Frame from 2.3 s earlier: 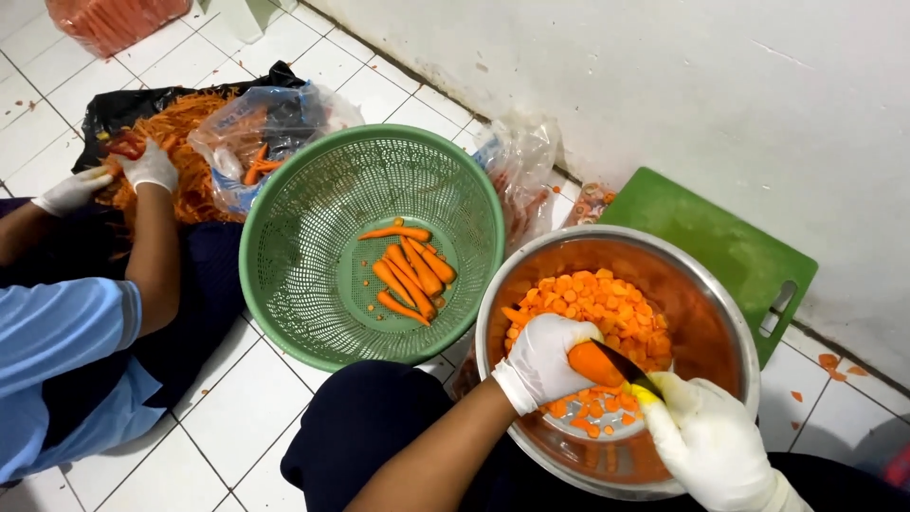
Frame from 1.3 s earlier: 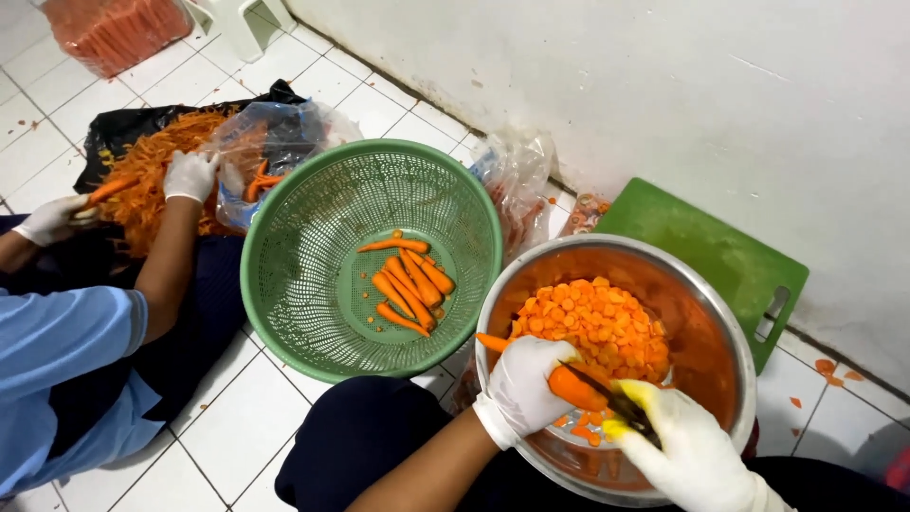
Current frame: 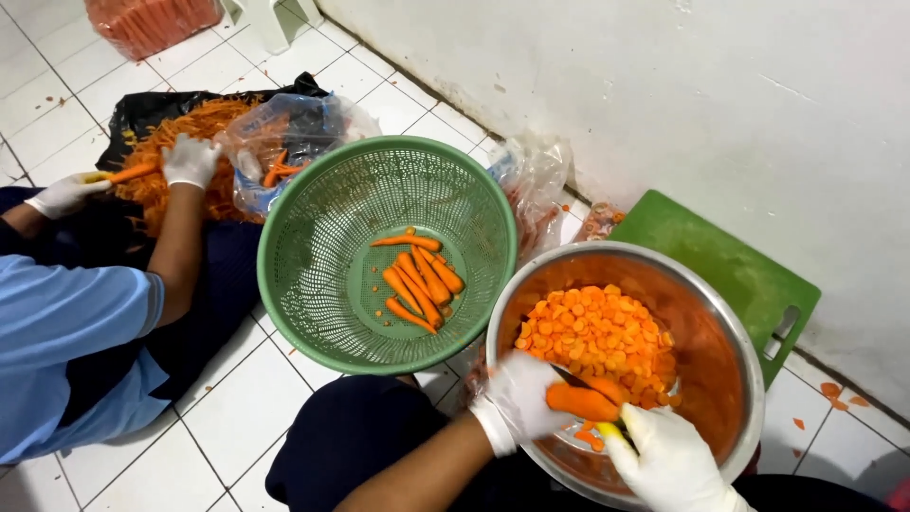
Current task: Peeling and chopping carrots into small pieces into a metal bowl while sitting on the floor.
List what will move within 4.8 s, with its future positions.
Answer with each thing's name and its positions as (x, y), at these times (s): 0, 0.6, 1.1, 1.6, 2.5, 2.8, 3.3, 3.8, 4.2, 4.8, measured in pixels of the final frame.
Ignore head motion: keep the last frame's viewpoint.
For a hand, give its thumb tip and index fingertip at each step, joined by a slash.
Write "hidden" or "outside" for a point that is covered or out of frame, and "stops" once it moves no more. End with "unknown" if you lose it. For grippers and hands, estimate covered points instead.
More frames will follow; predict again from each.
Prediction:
large peeled carrot: (569, 398) (572, 401) (575, 373) (565, 386) (548, 392) (549, 366) (545, 377) (541, 362) (540, 372) (538, 354)
kitchen knife with dark blade: (600, 401) (591, 400) (705, 361) (645, 406) (610, 358) (632, 378) (609, 349) (626, 386) (605, 352) (625, 387)
left hand: (572, 407)/(555, 397) (587, 405)/(585, 384) (588, 394)/(581, 370) (594, 404)/(577, 364) (599, 409)/(588, 382) (586, 377)/(573, 353) (590, 388)/(578, 361) (582, 370)/(568, 349) (588, 383)/(577, 359) (578, 361)/(566, 337)
right hand: (611, 439)/(621, 432) (606, 435)/(602, 422) (682, 388)/(682, 322) (642, 409)/(617, 361) (618, 377)/(607, 367) (631, 383)/(604, 337) (617, 366)/(604, 350) (623, 375)/(599, 333) (613, 361)/(597, 346) (622, 369)/(595, 330)

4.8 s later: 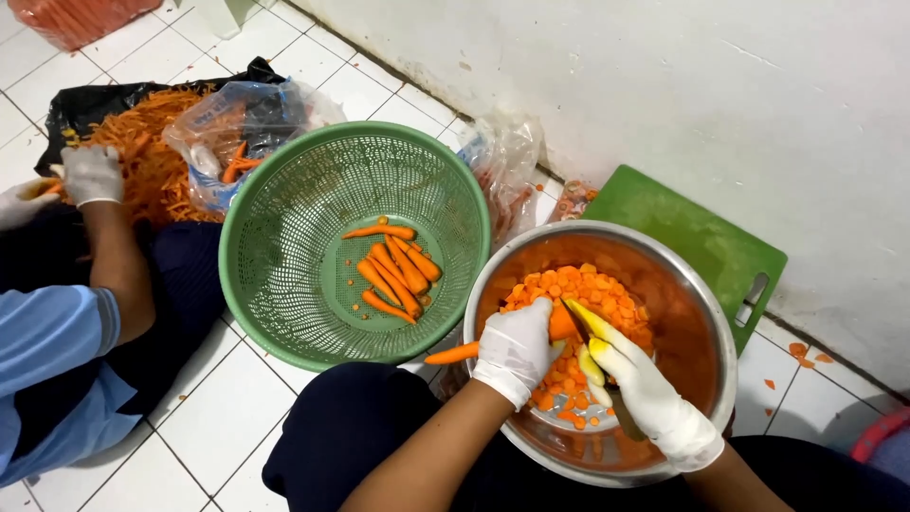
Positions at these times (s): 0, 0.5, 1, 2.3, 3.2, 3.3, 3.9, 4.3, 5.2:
large peeled carrot: (515, 338) (525, 356) (518, 341) (516, 342) (521, 342) (520, 342) (513, 354) (530, 353) (522, 349)
kitchen knife with dark blade: (601, 366) (583, 313) (605, 366) (595, 355) (604, 368) (603, 368) (591, 366) (598, 366) (589, 355)
left hand: (555, 342)/(542, 319) (576, 364)/(564, 342) (556, 346)/(545, 323) (550, 336)/(548, 323) (564, 348)/(539, 334) (560, 349)/(539, 334) (559, 359)/(542, 340) (569, 368)/(556, 341) (561, 353)/(549, 333)
right hand: (598, 348)/(570, 311) (598, 320)/(581, 315) (599, 353)/(573, 310) (591, 341)/(570, 310) (598, 358)/(570, 314) (595, 362)/(569, 317) (584, 346)/(566, 321) (594, 352)/(572, 324) (593, 356)/(573, 319)

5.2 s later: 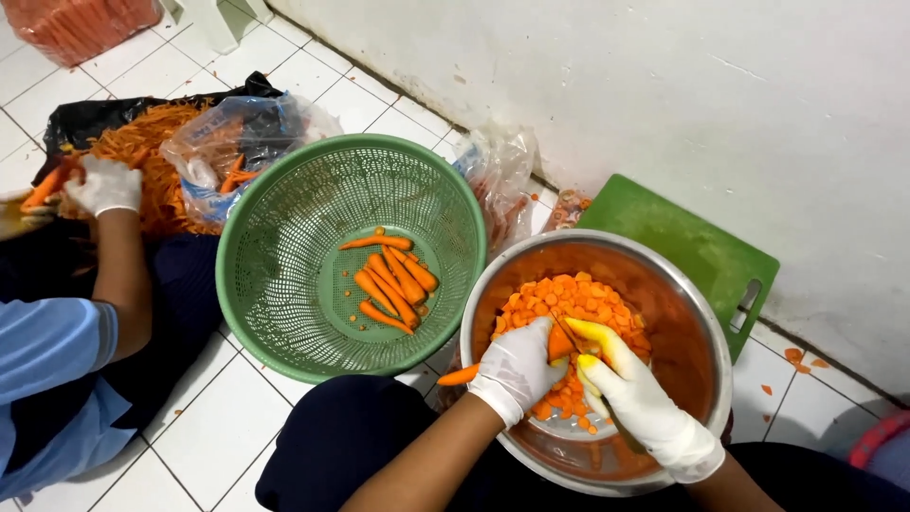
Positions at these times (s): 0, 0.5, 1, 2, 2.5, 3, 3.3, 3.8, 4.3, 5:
large peeled carrot: (519, 357) (544, 363) (543, 372) (528, 332) (516, 342) (514, 351) (541, 362) (535, 369) stops
kitchen knife with dark blade: (586, 363) (577, 355) (587, 361) (587, 371) (589, 369) (585, 356) (692, 311) (626, 379) (605, 377) (599, 372)
left hand: (558, 361)/(546, 341) (568, 381)/(570, 355) (570, 397)/(565, 372) (555, 339)/(555, 331) (543, 334)/(541, 331) (535, 323)/(538, 320) (565, 360)/(571, 336) (574, 377)/(557, 357) (565, 366)/(549, 352) (575, 376)/(560, 354)
right hand: (590, 364)/(569, 327) (593, 374)/(571, 338) (596, 375)/(578, 350) (593, 357)/(609, 317) (608, 373)/(600, 348) (604, 383)/(588, 340) (679, 344)/(668, 297) (620, 399)/(611, 337) (610, 394)/(591, 347) (606, 389)/(587, 339)

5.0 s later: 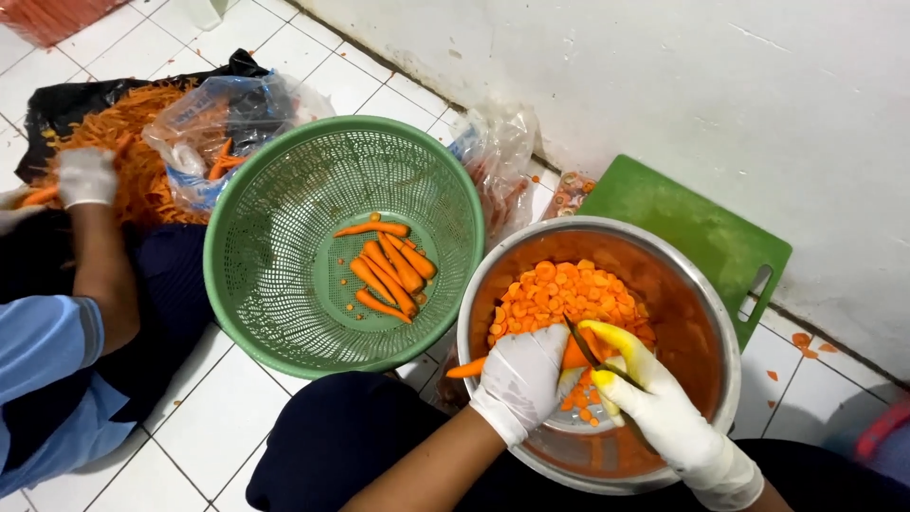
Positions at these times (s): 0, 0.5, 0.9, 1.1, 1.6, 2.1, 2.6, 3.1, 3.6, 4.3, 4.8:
large peeled carrot: (526, 358) (548, 368) (566, 373) (560, 362) (508, 356) (518, 354) (515, 355) (538, 376) (535, 373) (542, 372) (550, 367)
kitchen knife with dark blade: (599, 364) (595, 361) (596, 362) (596, 352) (611, 362) (607, 383) (592, 362) (587, 364) (576, 361) (593, 369) (574, 384)
left hand: (573, 369)/(557, 346) (586, 385)/(580, 340) (584, 397)/(587, 365) (581, 386)/(581, 356) (538, 352)/(534, 357) (561, 356)/(542, 343) (560, 357)/(543, 344) (580, 352)/(587, 356) (565, 340)/(565, 363) (561, 372)/(567, 356) (559, 386)/(570, 359)
right hand: (605, 382)/(587, 329) (610, 387)/(588, 340) (608, 390)/(591, 351) (611, 381)/(591, 341) (621, 363)/(599, 326) (605, 382)/(581, 334) (598, 372)/(577, 331) (603, 395)/(594, 349) (587, 386)/(576, 346) (602, 388)/(584, 343) (593, 408)/(575, 361)

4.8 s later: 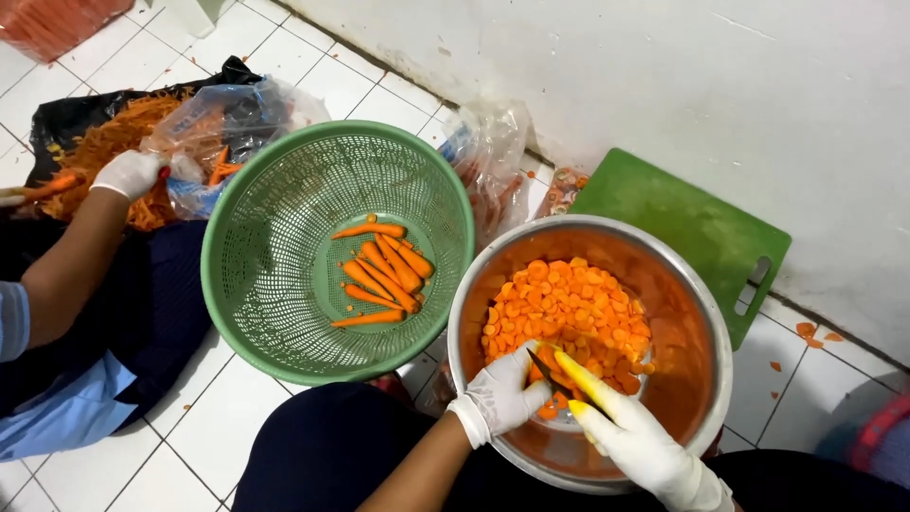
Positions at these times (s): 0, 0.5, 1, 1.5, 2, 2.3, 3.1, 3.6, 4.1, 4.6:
large peeled carrot: (537, 373) (542, 382) (544, 393) (528, 390) (539, 375) (538, 375) (555, 372) (526, 385) (519, 389) (532, 380)
kitchen knife with dark blade: (563, 388) (560, 380) (557, 372) (580, 382) (568, 388) (561, 380) (592, 375) (575, 386) (560, 356) (573, 362)
left hand: (546, 392)/(557, 364) (549, 373)/(557, 364) (545, 362)/(553, 375) (548, 383)/(560, 370) (548, 396)/(554, 349) (551, 374)/(559, 357) (568, 388)/(561, 360) (564, 391)/(549, 355) (560, 392)/(544, 371) (575, 394)/(552, 371)
right hand: (581, 413)/(565, 365) (577, 415)/(563, 373) (572, 402)/(562, 369) (593, 394)/(575, 360) (581, 411)/(566, 365) (579, 411)/(566, 371) (604, 388)/(583, 359) (586, 401)/(572, 354) (572, 375)/(557, 350) (591, 379)/(570, 350)

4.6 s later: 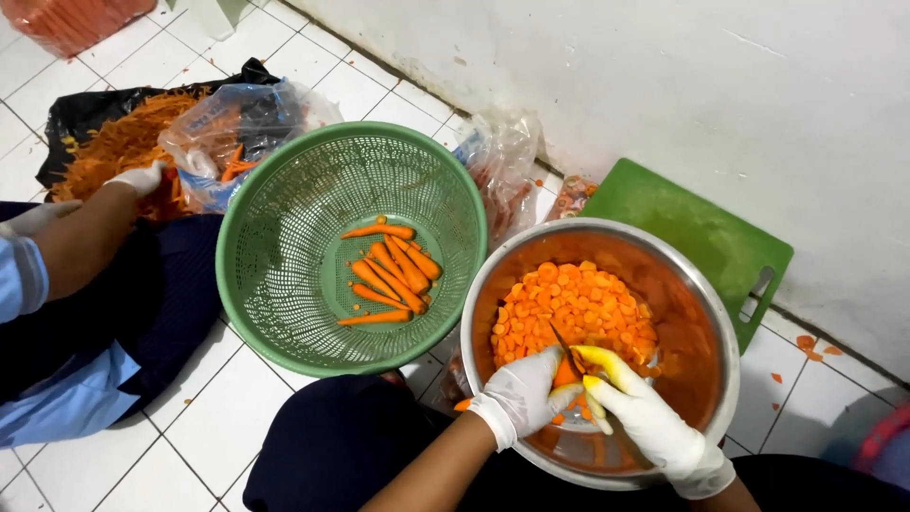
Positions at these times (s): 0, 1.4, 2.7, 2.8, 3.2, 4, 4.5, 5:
kitchen knife with dark blade: (577, 367) (573, 364) (589, 380) (590, 381) (582, 365) (590, 382) (583, 363) (591, 380)
left hand: (579, 398)/(556, 376) (567, 390)/(547, 373) (568, 379)/(549, 360) (567, 379)/(547, 361) (575, 396)/(562, 368) (567, 376)/(546, 363) (580, 394)/(561, 372) (567, 374)/(549, 360)
right hand: (595, 384)/(574, 356) (585, 383)/(573, 349) (598, 398)/(581, 348) (598, 397)/(581, 346) (596, 383)/(578, 359) (598, 395)/(584, 344) (594, 384)/(579, 354) (598, 393)/(585, 336)

